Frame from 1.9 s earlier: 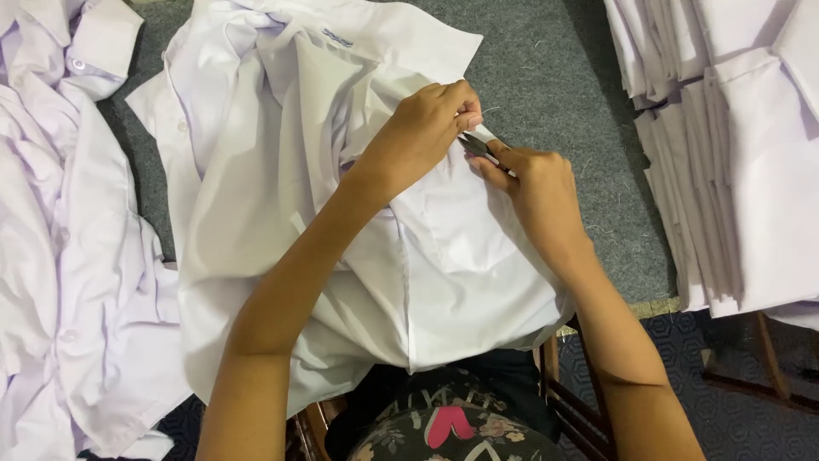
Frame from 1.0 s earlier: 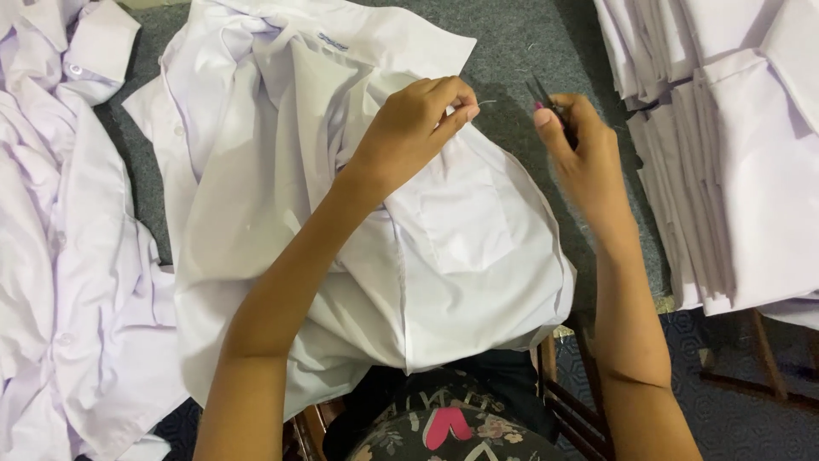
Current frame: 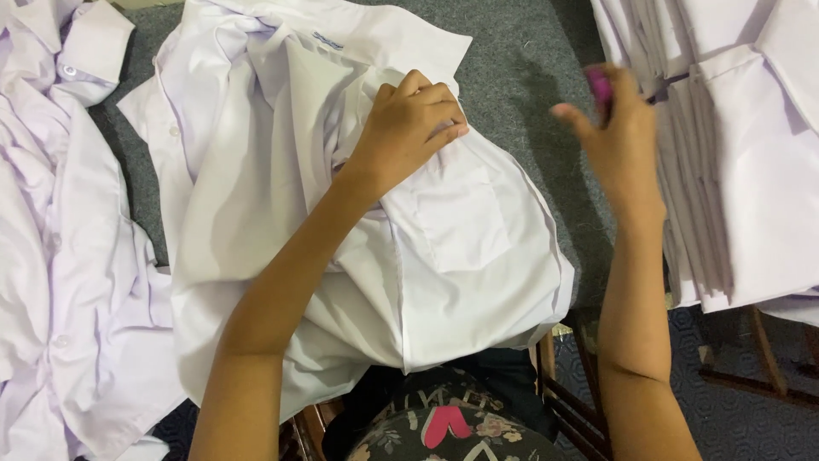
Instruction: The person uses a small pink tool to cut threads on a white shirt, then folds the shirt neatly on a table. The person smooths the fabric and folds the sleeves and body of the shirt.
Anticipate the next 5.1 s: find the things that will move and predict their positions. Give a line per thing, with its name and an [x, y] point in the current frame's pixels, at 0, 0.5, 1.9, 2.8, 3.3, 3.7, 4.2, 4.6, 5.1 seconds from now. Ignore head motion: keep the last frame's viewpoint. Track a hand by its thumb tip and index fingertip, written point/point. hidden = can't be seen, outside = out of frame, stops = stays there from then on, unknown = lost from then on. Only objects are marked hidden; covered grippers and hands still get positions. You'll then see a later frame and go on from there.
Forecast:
pink and black thread snips: [598, 90] [504, 146] [518, 128] [532, 120] [526, 128] [514, 149] [461, 190] [455, 192] [454, 194]
left hand: [465, 129]/[458, 131] [462, 130]/[449, 139] [482, 126]/[474, 125] [384, 147]/[396, 143] [417, 191]/[409, 193] [426, 184]/[405, 183] [420, 178]/[399, 184] stops
right hand: [555, 107]/[590, 78] [488, 161]/[496, 144] [474, 150]/[470, 132] [503, 123]/[514, 136] [500, 148]/[506, 130] [492, 159]/[499, 146] [453, 204]/[460, 191] [442, 204]/[452, 195] [442, 208]/[448, 192]

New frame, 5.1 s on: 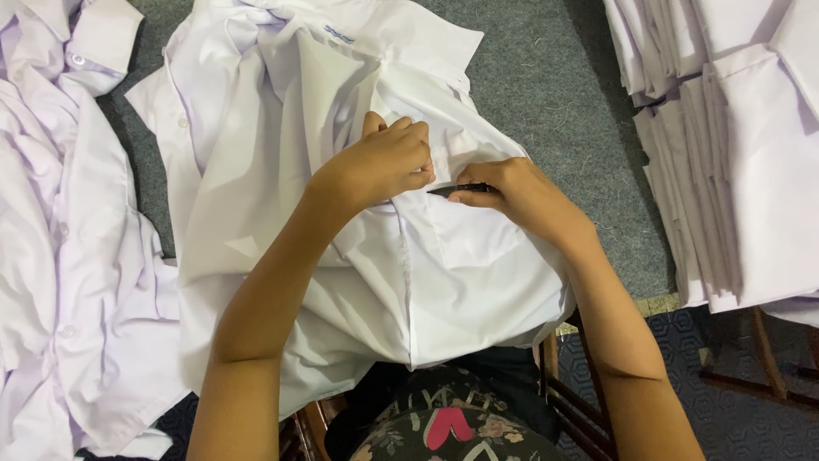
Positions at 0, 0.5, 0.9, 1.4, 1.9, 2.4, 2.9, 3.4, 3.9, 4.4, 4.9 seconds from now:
white short-sleeved shirt: [360, 209] [364, 210] [367, 209] [370, 217] [377, 223] [381, 236] [378, 234] [379, 223] [391, 234] [408, 222] [405, 226]
pink and black thread snips: [463, 190] [517, 149] [532, 140] [580, 112] [548, 149] [577, 119] [564, 126] [558, 148] [649, 96] [389, 322] [384, 314]
left hand: [426, 174]/[409, 179] [452, 139]/[446, 143] [468, 115]/[480, 120] [351, 153]/[344, 119] [289, 321]/[271, 264] [297, 392]/[280, 349] [199, 272]/[160, 241] [158, 228]/[144, 208] [166, 271]/[138, 253] [260, 348]/[214, 273] [236, 306]/[249, 282]
right hand: [451, 203]/[457, 187] [473, 165]/[486, 154] [487, 140]/[490, 150] [531, 124]/[553, 125] [524, 156]/[543, 153] [554, 122]/[580, 138] [547, 122]/[550, 120] [529, 160]/[548, 159] [641, 78]/[656, 61] [380, 330]/[361, 310] [370, 338]/[371, 327]

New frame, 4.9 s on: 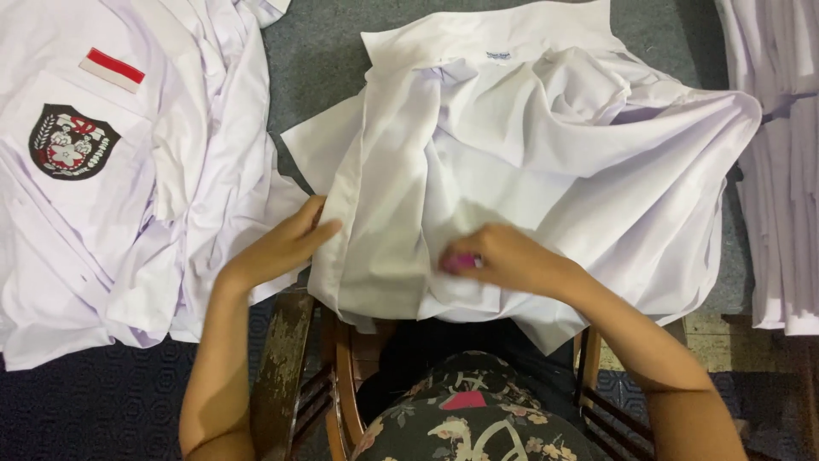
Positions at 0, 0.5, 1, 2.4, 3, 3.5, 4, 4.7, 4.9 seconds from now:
white short-sleeved shirt: [509, 177] [510, 174] [512, 174] [509, 187] [544, 150] [537, 155] [475, 148] [464, 147] [463, 149]
pink and black thread snips: [463, 261] [404, 252] [439, 252] [509, 93] [609, 63] [610, 296] [631, 302] [640, 268] [672, 262]
left hand: [345, 217]/[349, 207] [363, 166]/[356, 138] [303, 169]/[311, 145] [283, 112]/[322, 83] [437, 145]/[415, 110] [388, 111]/[370, 77] [284, 59]/[272, 50] [242, 61]/[240, 68] [220, 58]/[220, 69]
right hand: [448, 279]/[447, 272] [415, 257]/[419, 244] [433, 258]/[438, 241] [479, 96]/[497, 110] [566, 60]/[580, 81] [580, 288]/[584, 273] [595, 288]/[616, 297] [624, 260]/[625, 273] [646, 243]/[641, 251]

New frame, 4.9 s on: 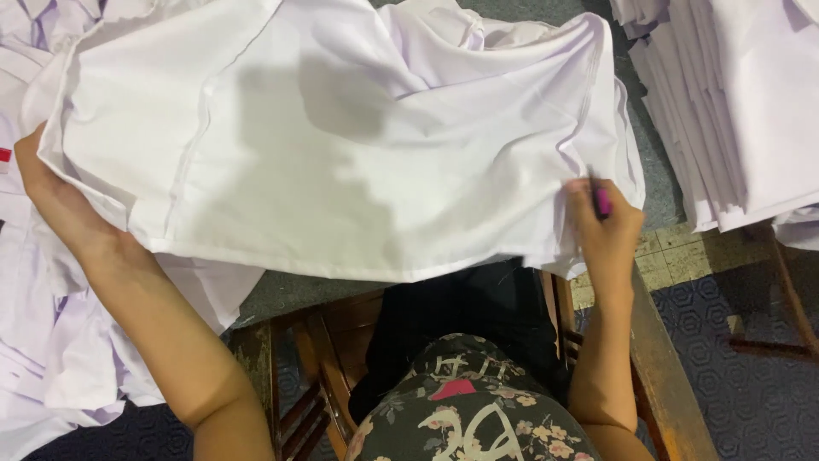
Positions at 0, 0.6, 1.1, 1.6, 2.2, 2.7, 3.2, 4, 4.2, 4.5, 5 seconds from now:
white short-sleeved shirt: [352, 146] [353, 147] [356, 145] [350, 149] [351, 156] [379, 149] [458, 142] [470, 134] [469, 130] [424, 99] [434, 115]
pink and black thread snips: [599, 199] [571, 284] [540, 290] [547, 286] [506, 296] [482, 269] [314, 295] [646, 190] [656, 187] [607, 138] [585, 123]
left hand: [62, 122]/[71, 133] [60, 122]/[72, 132] [66, 122]/[72, 145] [56, 122]/[66, 144] [29, 128]/[45, 145] [134, 141]/[131, 118] [553, 96]/outside [581, 254]/[629, 162] [535, 181]/[569, 137] [444, 93]/[429, 75] [476, 78]/[473, 85]
right hand: [571, 187]/[569, 196] [551, 265]/[536, 254] [525, 276]/[513, 270] [533, 275]/[511, 269] [492, 279]/[480, 285] [464, 259]/[461, 255] [319, 315]/[306, 268] [586, 188]/[612, 191] [607, 164]/[610, 184] [578, 137]/[597, 143] [478, 233]/[561, 148]

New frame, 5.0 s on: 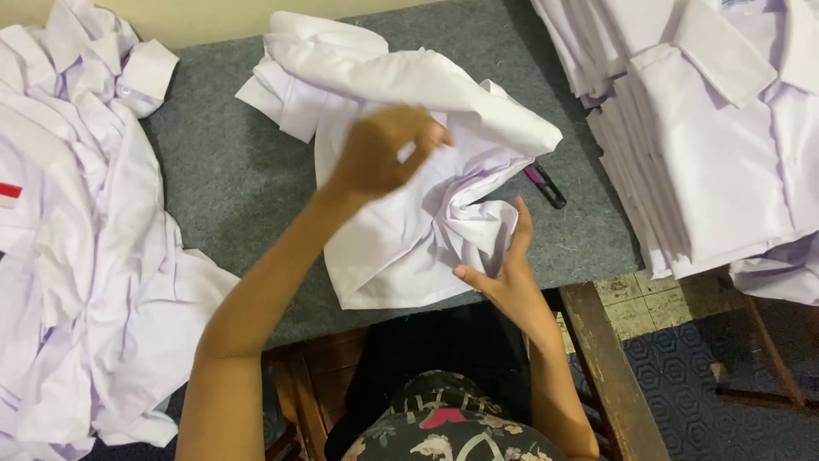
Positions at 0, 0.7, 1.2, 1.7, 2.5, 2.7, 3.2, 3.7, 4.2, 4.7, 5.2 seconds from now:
white short-sleeved shirt: [409, 166] [400, 93] [340, 78] [354, 119] [365, 167] [389, 159] [400, 166] [402, 239] [400, 219] [383, 213] [354, 175]
left hand: [442, 139]/[441, 144] [242, 69]/[245, 81] [93, 82]/[113, 99] [194, 159]/[166, 109] [159, 116]/[137, 122] [228, 112]/[192, 83] [293, 294]/[252, 241] [226, 423]/[243, 402] [305, 252]/[252, 219] [242, 178]/[210, 173] [165, 102]/[122, 96]
right hand: [448, 273]/[522, 198] [481, 67]/[479, 54] [488, 37]/outside [457, 227]/[413, 205] [596, 99]/[597, 114] [586, 64]/[579, 105] [561, 171]/[554, 166] [573, 207]/[566, 207] [499, 213]/[532, 192] [513, 197]/[528, 180] [536, 97]/[542, 95]

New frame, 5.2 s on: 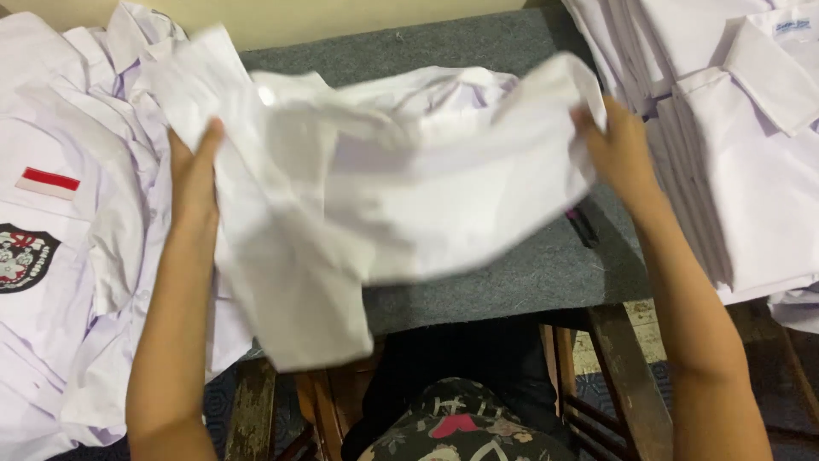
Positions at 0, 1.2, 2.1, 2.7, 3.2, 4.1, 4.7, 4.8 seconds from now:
white short-sleeved shirt: [390, 186] [387, 130] [390, 192] [398, 197] [398, 198] [411, 190] stops
left hand: [217, 108]/[178, 101] [212, 214]/[189, 177] [256, 358]/[258, 328] [265, 376]/[271, 345] [268, 364]/[280, 355] [270, 172]/[266, 173] [313, 115]/[312, 102] [314, 106]/[303, 96]
right hand: [578, 117]/[583, 115] [644, 119]/[654, 121] [625, 220]/[642, 241] [626, 231]/[621, 219] [607, 221]/[630, 207] [632, 116]/[652, 98] [553, 162]/[546, 135] [546, 159]/[540, 132]

